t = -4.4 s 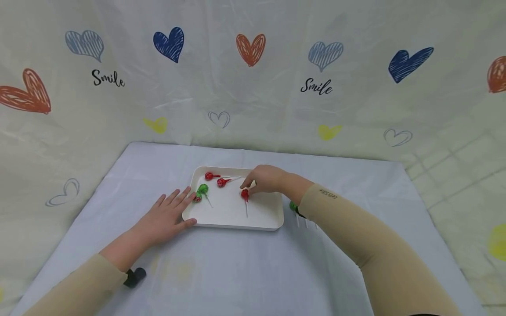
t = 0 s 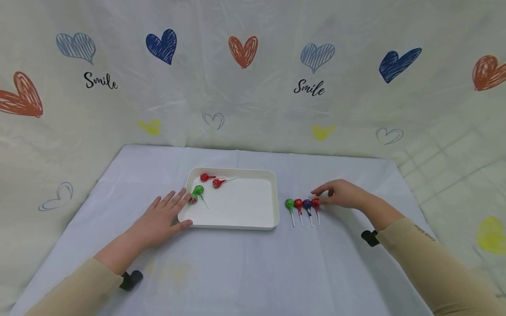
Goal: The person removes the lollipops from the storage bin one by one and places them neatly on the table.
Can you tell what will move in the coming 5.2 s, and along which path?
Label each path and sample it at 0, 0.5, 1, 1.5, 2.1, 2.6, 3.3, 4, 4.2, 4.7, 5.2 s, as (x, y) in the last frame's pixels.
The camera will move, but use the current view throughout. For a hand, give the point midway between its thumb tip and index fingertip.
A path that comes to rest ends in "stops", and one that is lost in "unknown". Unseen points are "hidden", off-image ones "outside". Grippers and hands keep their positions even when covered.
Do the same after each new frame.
red lollipop: (218, 183) (218, 183) (218, 183) (218, 183) (218, 183) (218, 183) (219, 185) (239, 193) (244, 196) stops
right hand: (322, 199) (317, 193) (294, 186) (262, 180) (236, 183) (224, 186) (224, 189) (245, 196) (250, 199) (252, 195) (249, 200)

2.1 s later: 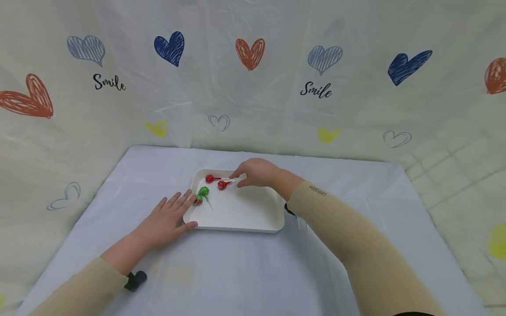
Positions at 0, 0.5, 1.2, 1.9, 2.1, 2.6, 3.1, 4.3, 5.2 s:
red lollipop: (223, 185) (223, 185) (224, 186) (244, 195) (249, 199) (252, 200) (251, 200) (257, 193) (309, 195)
right hand: (241, 185) (229, 187) (229, 190) (250, 198) (255, 201) (257, 197) (254, 203) (263, 194) (315, 196)

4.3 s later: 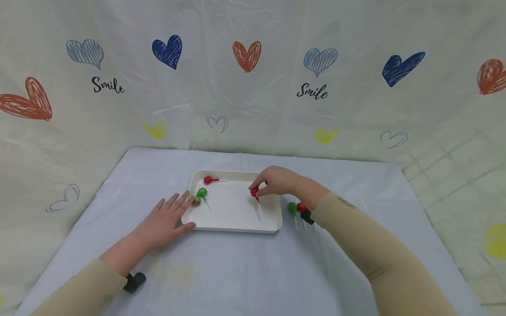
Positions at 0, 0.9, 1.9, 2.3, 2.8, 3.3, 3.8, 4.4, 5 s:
red lollipop: (255, 193) (306, 195) (329, 206) stops
right hand: (260, 194) (313, 196) (335, 206) (333, 205) (333, 198) (319, 192) (285, 186) (244, 183) (224, 186)

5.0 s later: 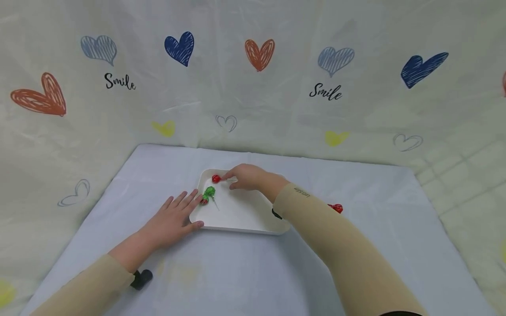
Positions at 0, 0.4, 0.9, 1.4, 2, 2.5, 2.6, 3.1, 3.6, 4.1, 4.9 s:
red lollipop: (217, 179) (218, 178) (229, 184) (239, 188) (238, 189) (238, 190) (239, 191) (240, 194) (246, 191) (261, 186) (304, 191)
right hand: (232, 186) (230, 187) (243, 191) (252, 192) (244, 189) (243, 192) (243, 193) (246, 197) (251, 192) (266, 186) (309, 193)

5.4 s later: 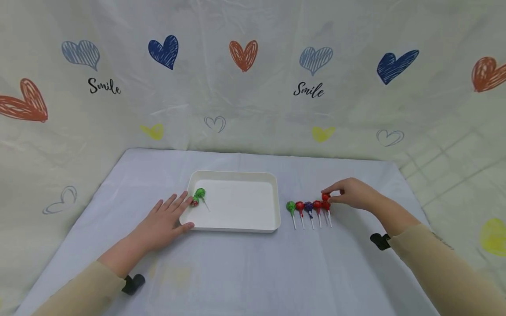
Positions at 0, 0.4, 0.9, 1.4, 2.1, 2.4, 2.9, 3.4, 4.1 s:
red lollipop: (326, 197) (336, 201) (334, 205) stops
right hand: (332, 198) (343, 202) (340, 204) (341, 200) (336, 192) (329, 191) (306, 187) (276, 185) (240, 186)

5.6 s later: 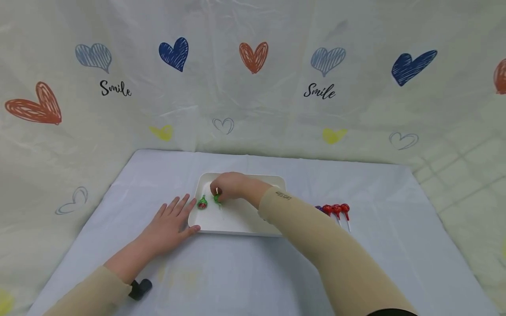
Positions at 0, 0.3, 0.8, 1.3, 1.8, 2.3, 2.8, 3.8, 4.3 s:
green lollipop: (217, 198) (222, 199) (231, 194) (248, 185) (273, 182) (301, 191) (335, 197) (357, 209) (355, 209)
right hand: (223, 200) (227, 201) (237, 195) (254, 186) (278, 183) (308, 192) (342, 198) (363, 210) (361, 209)

